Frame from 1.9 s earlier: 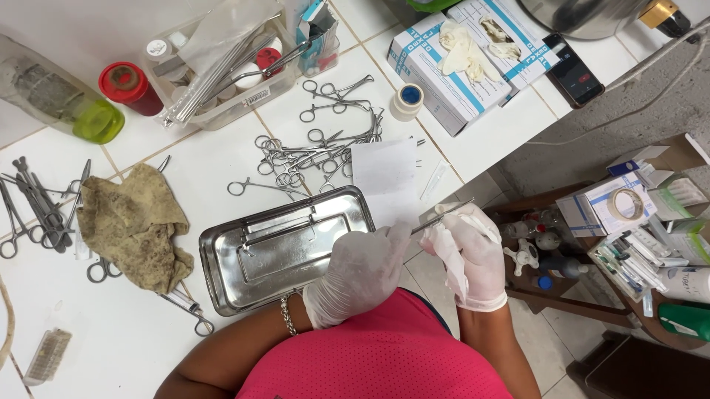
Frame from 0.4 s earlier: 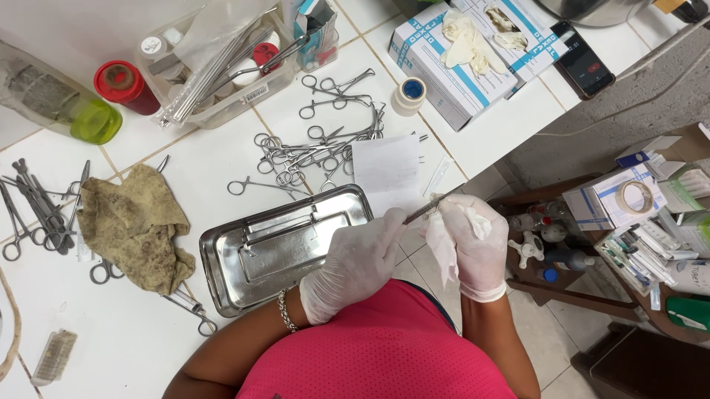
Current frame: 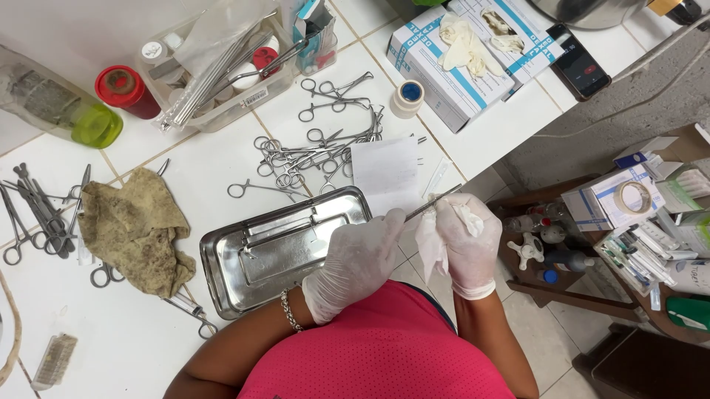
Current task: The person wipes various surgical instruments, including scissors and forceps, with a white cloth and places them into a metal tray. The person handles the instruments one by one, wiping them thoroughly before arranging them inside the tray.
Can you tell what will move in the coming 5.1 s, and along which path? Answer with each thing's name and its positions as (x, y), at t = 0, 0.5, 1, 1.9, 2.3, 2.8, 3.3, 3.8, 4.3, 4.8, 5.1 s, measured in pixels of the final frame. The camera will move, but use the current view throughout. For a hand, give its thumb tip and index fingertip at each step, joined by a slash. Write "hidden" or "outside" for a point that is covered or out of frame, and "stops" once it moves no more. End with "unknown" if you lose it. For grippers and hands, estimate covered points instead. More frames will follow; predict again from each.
white wiping cloth: (435, 238) (440, 234) (433, 229) (476, 255) (464, 250) (459, 243) (478, 235) (447, 230) (389, 237) (428, 235) (456, 245)
steel tweezers: (426, 206) (424, 205) (422, 199) (470, 226) (458, 225) (446, 219) (426, 205) (301, 226) (301, 250) (301, 272) (301, 272)
left hand: (395, 232)/(393, 237) (405, 221)/(402, 228) (401, 220)/(400, 225) (442, 237)/(430, 248) (426, 241)/(418, 255) (427, 236)/(414, 244) (408, 214)/(410, 203) (304, 248)/(295, 227) (286, 283)/(284, 284) (306, 139)/(300, 163) (325, 105)/(334, 97)
right hand: (438, 207)/(436, 207) (439, 204)/(436, 202) (446, 203)/(441, 197) (469, 231)/(481, 226) (476, 212)/(466, 222) (460, 205)/(456, 210) (478, 215)/(471, 238) (449, 204)/(433, 203) (385, 204)/(372, 195) (434, 200)/(415, 197) (466, 208)/(447, 205)

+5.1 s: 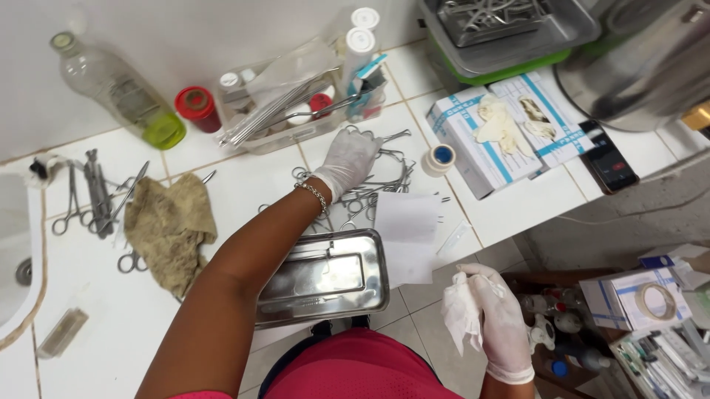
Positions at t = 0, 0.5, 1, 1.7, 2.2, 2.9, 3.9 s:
white wiping cloth: (463, 310) (474, 304) (474, 246) (400, 256) (434, 253) (427, 264) (440, 265)
steel towel clamp: (372, 147) (376, 133) (386, 210) (382, 276) (292, 278) (316, 276) (284, 307)
left hand: (364, 153)/(373, 147) (371, 148)/(375, 146) (384, 223)/(393, 218) (381, 281)/(372, 287) (297, 282)/(302, 279) (315, 282)/(320, 279) (371, 165)/(370, 162)
right hand: (478, 277)/(460, 270) (490, 289)/(471, 302) (491, 241)/(494, 232) (400, 250)/(408, 235) (429, 241)/(421, 250) (426, 266)/(431, 259) (436, 266)/(445, 251)

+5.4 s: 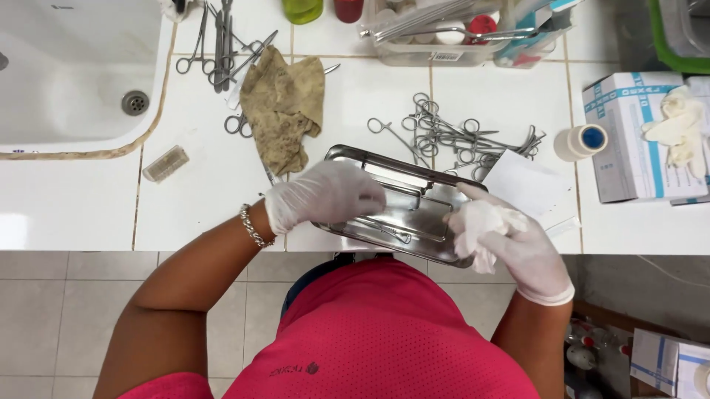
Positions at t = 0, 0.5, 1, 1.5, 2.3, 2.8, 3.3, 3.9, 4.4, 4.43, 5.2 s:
white wiping cloth: (481, 227) (488, 240) (510, 237) (543, 224) (570, 220) (546, 168) (523, 183) (558, 204) (569, 207) (569, 207) (560, 203)
steel towel clamp: hidden hidden hidden (488, 144) (510, 100) (551, 101) (542, 112) (545, 120) (532, 91) (532, 91) (533, 113)
steel towel clamp: hidden hidden hidden hidden hidden hidden hidden (565, 99) (541, 73) (540, 73) (539, 97)
left hand: (383, 209)/(380, 206) (365, 223)/(364, 223) (373, 209)/(368, 208) (505, 152)/(500, 142) (535, 86)/(532, 92) (578, 67)/(583, 76) (569, 78)/(577, 80) (574, 126)/(579, 129) (542, 94)/(564, 97) (543, 95)/(564, 98) (540, 116)/(562, 119)
right hand: (470, 245)/(457, 189) (469, 252)/(467, 209) (505, 240)/(504, 202) (550, 211)/(537, 208) (575, 204)/(554, 201) (523, 161)/(543, 136) (519, 171)/(536, 136) (550, 194)/(559, 164) (556, 203)/(574, 176) (557, 202)/(577, 176) (557, 193)/(550, 182)

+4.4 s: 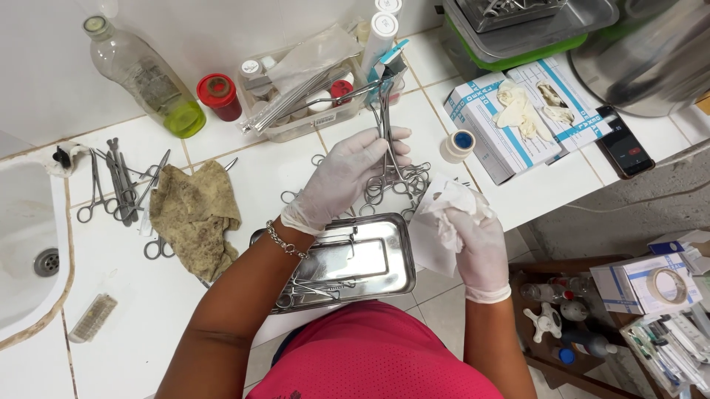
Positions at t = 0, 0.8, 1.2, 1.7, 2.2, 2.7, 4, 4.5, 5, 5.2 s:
white wiping cloth: (455, 211) (444, 211) (432, 224) (441, 233) (468, 249) (455, 225) (445, 233) (455, 235) (441, 225) (437, 225)
steel towel clamp: (387, 133) (397, 147) (409, 150) (404, 171) (420, 220) (438, 166) (337, 238) (329, 241) stops
steel towel clamp: (378, 124) (389, 140) (397, 150) (381, 161) (371, 143) hidden hidden (356, 161) (334, 215) (330, 262)
left hand: (387, 140)/(406, 134) (394, 154)/(414, 148) (396, 159)/(409, 168) (390, 165)/(393, 173) (362, 158)/(382, 126) (405, 160)/(408, 146) (340, 256)/(328, 252) (356, 171)/(348, 171) (341, 219)/(346, 214) (324, 261)/(327, 260)
right hand: (444, 210)/(449, 184) (438, 205)/(430, 198) (424, 227)/(420, 220) (436, 225)/(428, 210) (455, 248)/(448, 224) (456, 215)/(458, 196) (440, 224)/(440, 200) (456, 229)/(453, 200) (437, 225)/(433, 199) (435, 225)/(432, 201)

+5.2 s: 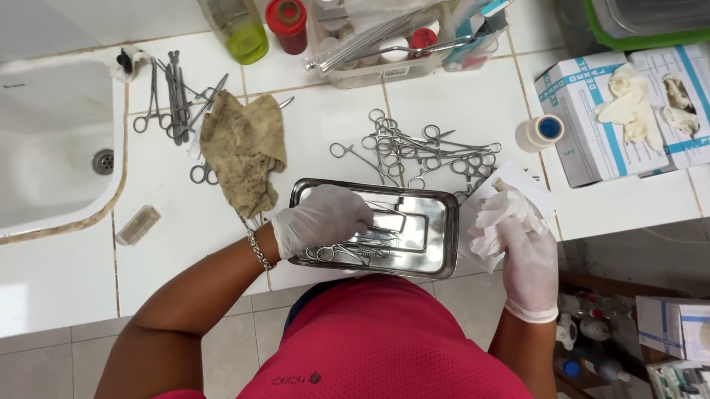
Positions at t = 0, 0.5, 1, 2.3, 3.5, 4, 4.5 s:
white wiping cloth: (501, 221) (544, 222) (564, 242) (518, 174) (534, 234) (471, 249) (483, 252)
steel ring-handled forceps: hidden (462, 152) (466, 146) (488, 191) (428, 183) (368, 230) (363, 230)
left hand: (366, 227)/(368, 227) (403, 212)/(390, 201) (460, 136)/(459, 139) (472, 200)/(500, 192) (409, 192)/(428, 186) (351, 227)/(353, 230) (346, 230)/(340, 227)
right hand: (499, 220)/(503, 193) (534, 217)/(542, 196) (569, 232)/(583, 218) (520, 164)/(556, 126) (523, 217)/(524, 194) (464, 231)/(461, 214) (474, 235)/(475, 218)

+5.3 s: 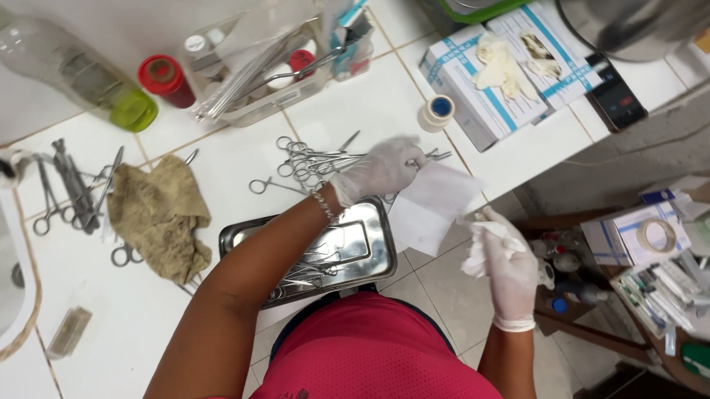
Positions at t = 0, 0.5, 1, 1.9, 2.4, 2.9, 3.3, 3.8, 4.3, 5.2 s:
white wiping cloth: (487, 246) (515, 263) (426, 277) (387, 173) (387, 243) (400, 257) (423, 237) (403, 248) (413, 243) (440, 244)
white paper sheet: (433, 206) (397, 283) stops
steel hemostat forceps: hidden (415, 158) (417, 157) (353, 192) (362, 260) (363, 274) (317, 287) (283, 261) (289, 255) (296, 253)
steel surgical scissors: (339, 150) (339, 150) (339, 150) (339, 150) (339, 150) (339, 150) (339, 150) (339, 150) (339, 150) (334, 134)
left hand: (412, 170)/(426, 170) (472, 294)/(481, 311) (416, 164)/(410, 155) (348, 208)/(349, 207) (350, 255)/(348, 262) (354, 288)/(358, 295) (326, 288)/(331, 279) (263, 268)/(273, 246) (280, 257)/(286, 246) (325, 148)/(326, 151)
right hand: (482, 233)/(485, 210) (521, 252)/(511, 236) (416, 278)/(408, 257) (378, 185)/(371, 141) (373, 231)/(363, 218) (390, 254)/(380, 219) (416, 231)/(411, 203) (399, 237)/(392, 214) (411, 232)/(404, 214) (444, 228)/(421, 227)

